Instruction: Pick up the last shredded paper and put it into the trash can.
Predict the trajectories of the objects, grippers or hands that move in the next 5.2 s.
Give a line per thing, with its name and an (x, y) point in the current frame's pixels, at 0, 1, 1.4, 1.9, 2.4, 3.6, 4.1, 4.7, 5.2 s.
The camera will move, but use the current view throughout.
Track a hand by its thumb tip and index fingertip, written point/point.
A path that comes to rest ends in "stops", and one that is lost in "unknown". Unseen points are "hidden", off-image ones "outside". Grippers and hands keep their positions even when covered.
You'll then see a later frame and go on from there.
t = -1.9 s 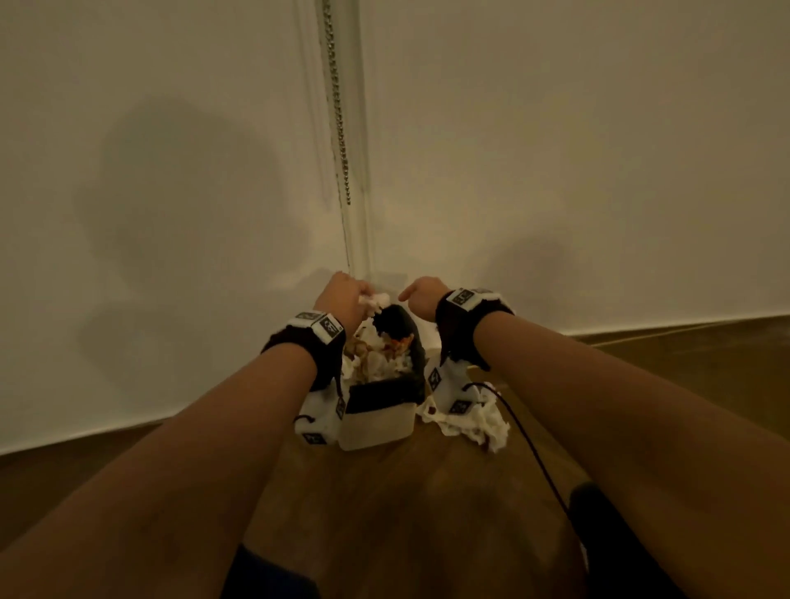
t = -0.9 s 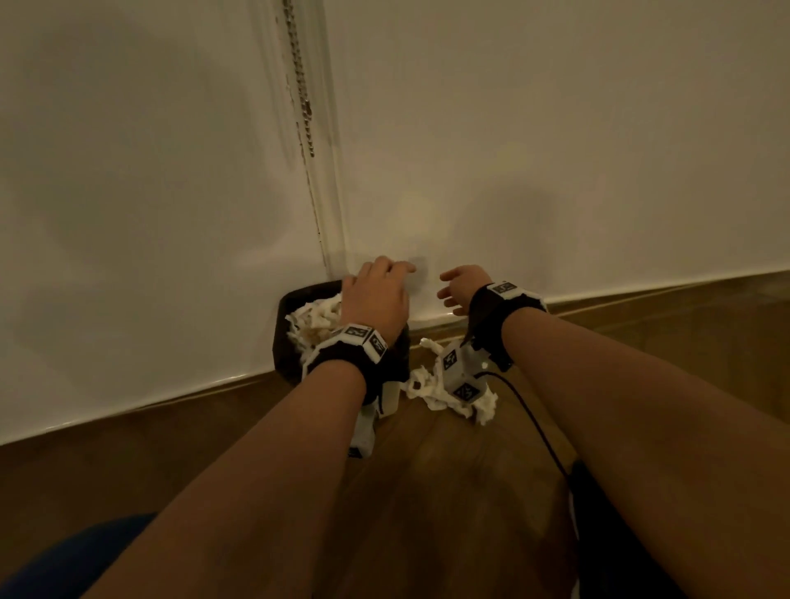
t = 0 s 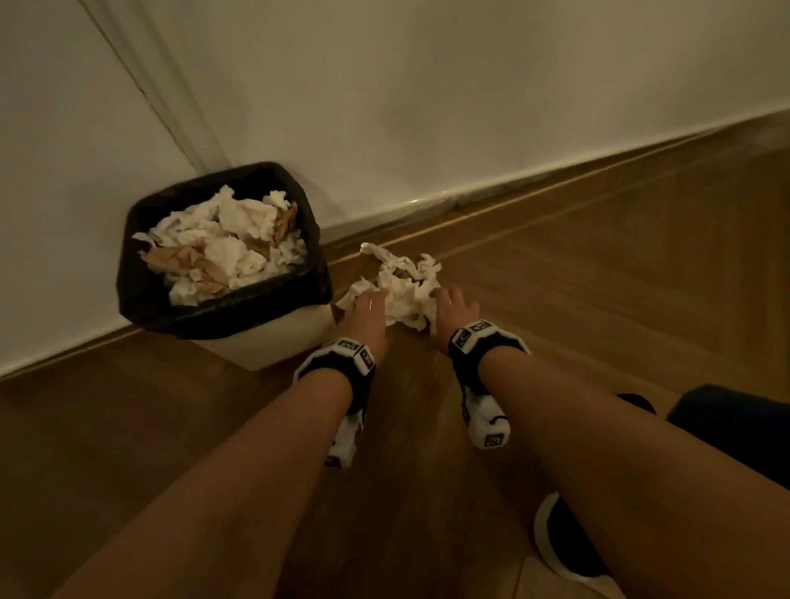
large crumpled white tissue: (397, 300) (394, 332) (364, 332) (357, 365) (349, 368) (205, 323) (181, 222) (205, 214) (207, 224)
crumpled white paper bunch: (425, 309) (458, 354) (473, 374) (464, 374) (471, 379) (376, 287) (280, 242) hidden hidden
left hand: (377, 325)/(381, 286) (365, 341)/(360, 353) (351, 347)/(346, 354) (328, 364)/(320, 365) (327, 381)/(321, 364) (154, 265)/(212, 281) (166, 238)/(166, 218) (238, 259)/(243, 259) (247, 256)/(249, 253)
right hand: (435, 329)/(433, 294) (483, 336)/(477, 340) (476, 330)/(456, 356) (467, 359)/(452, 348) (474, 372)/(456, 350) (378, 263)/(352, 257) (277, 234)/(265, 220) (248, 272)/(254, 256) (249, 275)/(250, 250)

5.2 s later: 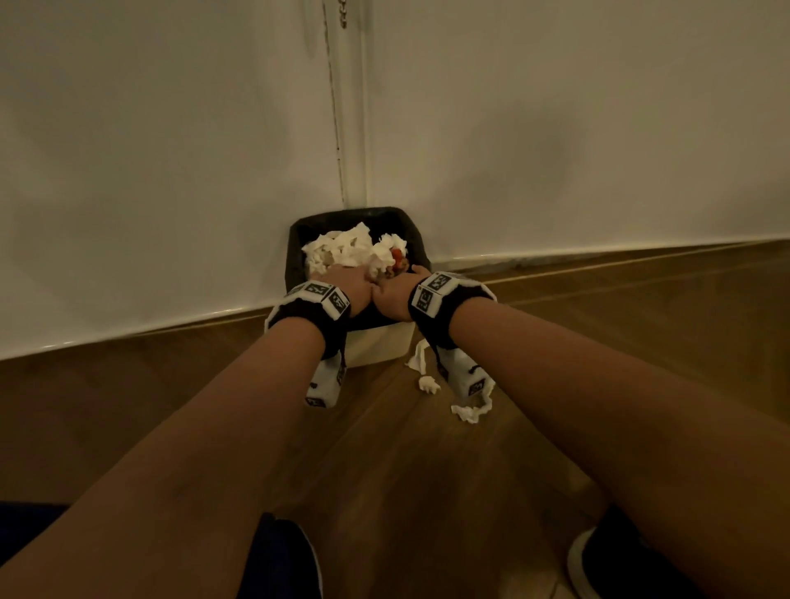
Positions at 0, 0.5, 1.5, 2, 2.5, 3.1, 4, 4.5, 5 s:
curled white paper strip: (472, 408) (472, 408) (467, 384) (470, 396) (490, 405) (484, 341) hidden hidden hidden
short twisted white paper strip: (428, 383) (428, 383) (434, 381) (454, 376) (450, 372) (477, 324) (358, 287) hidden hidden
left hand: (372, 275)/(366, 273) (463, 308)/(471, 294) (424, 383)/(425, 365) (426, 374)/(421, 378) (433, 378)/(438, 373) (469, 314)/(456, 330) (342, 286)/(349, 284) (354, 284)/(355, 282) (365, 286)/(357, 294)
right hand: (372, 289)/(370, 271) (505, 290)/(498, 276) (463, 408)/(454, 378) (470, 405)/(467, 388) (492, 398)/(484, 398) (488, 323)/(481, 321) (379, 256)/(386, 261) (367, 288)/(372, 287) (376, 308)/(377, 298)

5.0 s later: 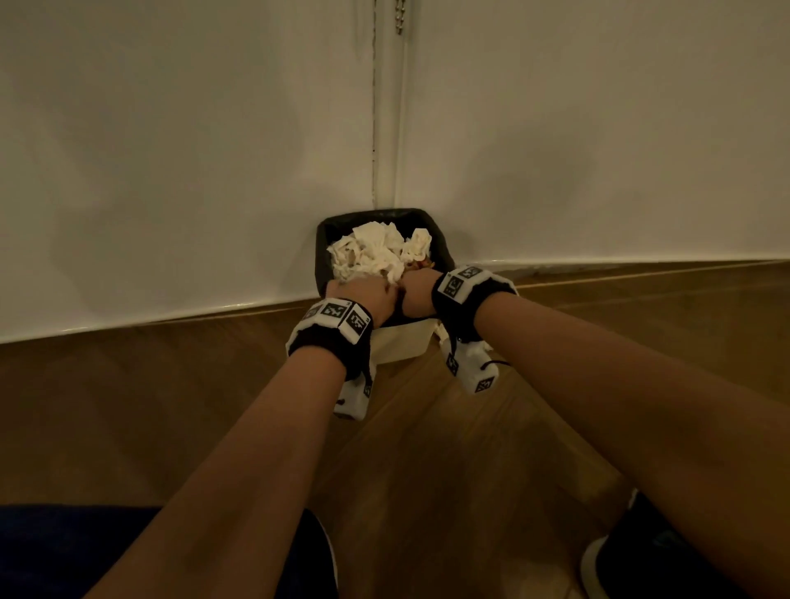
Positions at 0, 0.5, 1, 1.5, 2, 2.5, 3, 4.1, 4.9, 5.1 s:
small oblong white paper scrap: (441, 333) (441, 333) (441, 333) (441, 333) (449, 349) (459, 367) (465, 358) hidden hidden hidden
long twisted white paper strip: (485, 310) (485, 310) (485, 310) (485, 310) (485, 310) (480, 304) (512, 343) (465, 261) (397, 268) hidden
left hand: (392, 283)/(382, 291) (484, 246)/(477, 246) (471, 352)/(479, 329) (467, 340)/(458, 322) (460, 354)/(468, 358) (463, 337)/(464, 341) (461, 374)/(478, 354) (388, 231)/(388, 215) (392, 278)/(380, 276) (390, 280)/(381, 275)
right hand: (401, 305)/(401, 296) (531, 257)/(504, 256) (496, 346)/(513, 317) (508, 346)/(521, 318) (499, 335)/(510, 314) (466, 333)/(479, 313) (497, 350)/(507, 358) (480, 232)/(462, 248) (400, 265)/(405, 268) (404, 277)/(405, 266)

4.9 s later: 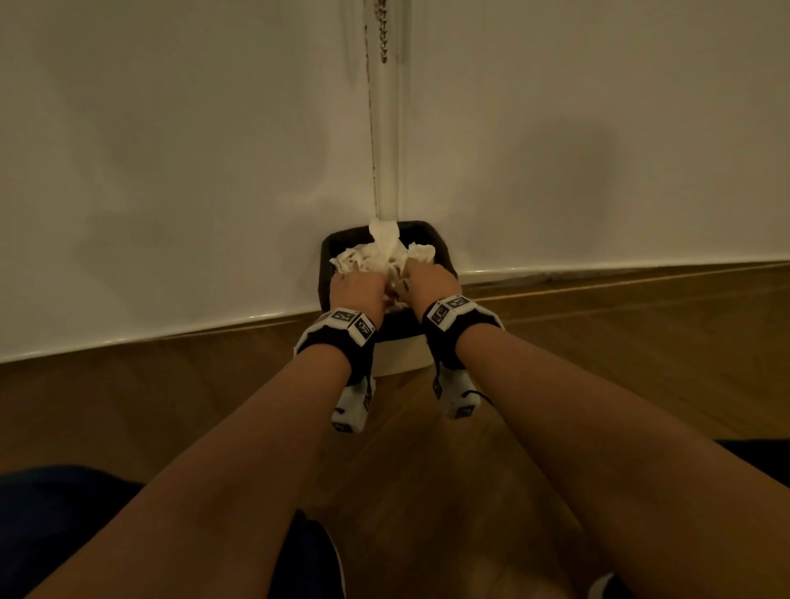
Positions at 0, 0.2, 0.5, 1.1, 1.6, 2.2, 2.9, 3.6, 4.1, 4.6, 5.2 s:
tiny thin scrap: hidden hidden hidden hidden hidden hidden (536, 353) (540, 358) (545, 359) (465, 250) (375, 257)
left hand: (394, 292)/(383, 289) (392, 294)/(384, 288) (396, 295)/(386, 304) (396, 288)/(392, 273) (393, 274)/(384, 262) (454, 259)/(458, 248) (475, 423)/(474, 384) (486, 427)/(475, 384) (480, 429)/(474, 385) (424, 442)/(419, 406) (380, 419)/(372, 393)
right hand: (402, 279)/(407, 281) (406, 291)/(408, 279) (402, 307)/(405, 307) (397, 302)/(399, 271) (407, 280)/(415, 257) (489, 239)/(482, 243) (546, 363)/(539, 361) (550, 363)/(549, 359) (548, 359)/(551, 369) (471, 253)/(463, 251) (379, 255)/(378, 259)

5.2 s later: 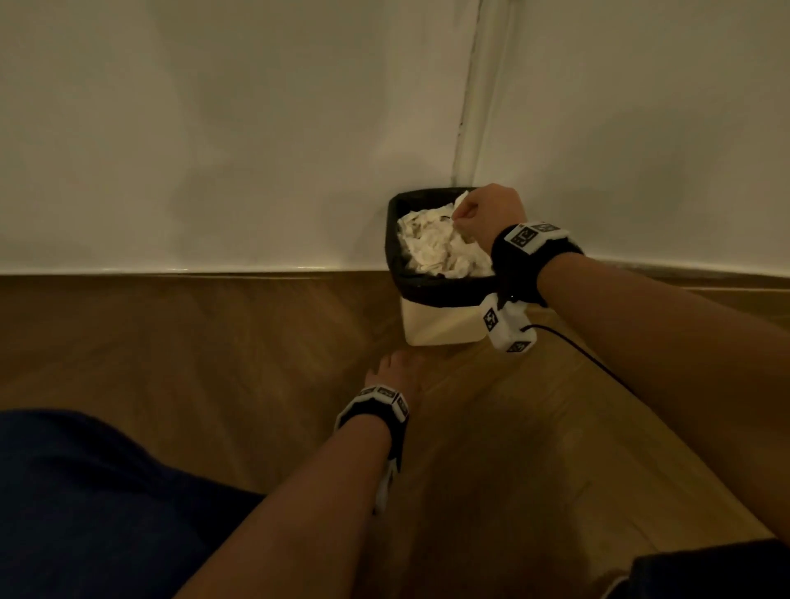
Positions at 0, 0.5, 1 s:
right hand: (455, 217)/(452, 221) (465, 210)/(464, 219) (473, 218)/(479, 225)

